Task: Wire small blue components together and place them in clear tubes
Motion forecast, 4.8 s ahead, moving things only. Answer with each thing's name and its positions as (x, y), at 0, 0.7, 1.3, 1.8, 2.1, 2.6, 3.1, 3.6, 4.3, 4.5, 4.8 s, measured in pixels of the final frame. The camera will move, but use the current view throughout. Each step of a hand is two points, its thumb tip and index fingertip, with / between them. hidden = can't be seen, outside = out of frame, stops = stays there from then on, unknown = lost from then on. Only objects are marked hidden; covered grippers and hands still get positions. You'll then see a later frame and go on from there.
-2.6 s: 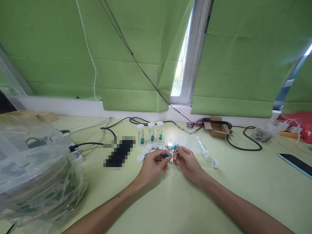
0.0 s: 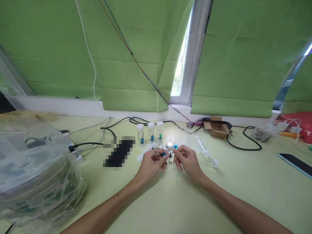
right hand: (174, 149)/(177, 156) (174, 149)/(176, 157) (176, 148)/(172, 147) (176, 148)/(173, 152) (177, 147)/(174, 154) (178, 145)/(175, 154) (177, 146)/(175, 154) (177, 146)/(175, 152) (177, 147)/(174, 152) (176, 147)/(174, 154) (175, 147)/(174, 157)

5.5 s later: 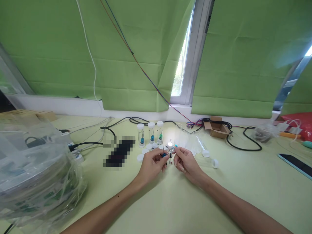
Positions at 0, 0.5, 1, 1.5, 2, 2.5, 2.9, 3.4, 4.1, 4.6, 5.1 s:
right hand: (175, 146)/(173, 155) (176, 147)/(173, 148) (178, 147)/(174, 152) (179, 145)/(174, 154) (178, 146)/(175, 152) (176, 148)/(175, 151) (175, 148)/(174, 151) (175, 151)/(174, 153) stops

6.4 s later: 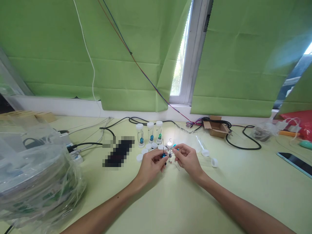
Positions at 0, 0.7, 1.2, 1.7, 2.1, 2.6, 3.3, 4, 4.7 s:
left hand: (169, 156)/(170, 156) (169, 155)/(168, 155) (167, 152)/(165, 152) (166, 152)/(165, 154) (164, 149)/(165, 153) (164, 149)/(164, 153) (164, 147)/(163, 150) stops
right hand: (172, 148)/(174, 150) (172, 148)/(173, 151) (174, 148)/(174, 150) (172, 158)/(170, 160) (173, 158)/(171, 160) (170, 157)/(168, 157) (164, 166)/(164, 167) (164, 168)/(164, 167) (167, 164)/(164, 168)

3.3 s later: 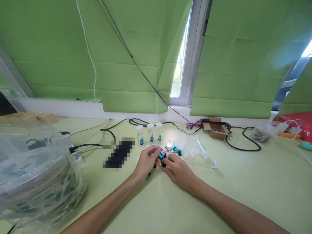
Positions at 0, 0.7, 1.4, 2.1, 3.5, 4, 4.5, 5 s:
small black stemmed cap: (164, 165) (165, 168) hidden hidden (168, 159) (168, 159) (167, 157) (162, 173)
right hand: (164, 168)/(164, 168) (164, 169)/(164, 169) (166, 166)/(164, 169) (164, 169)/(161, 169) (165, 162)/(167, 161) (166, 162)/(167, 160) (166, 159)/(167, 156) (165, 161)/(166, 162)

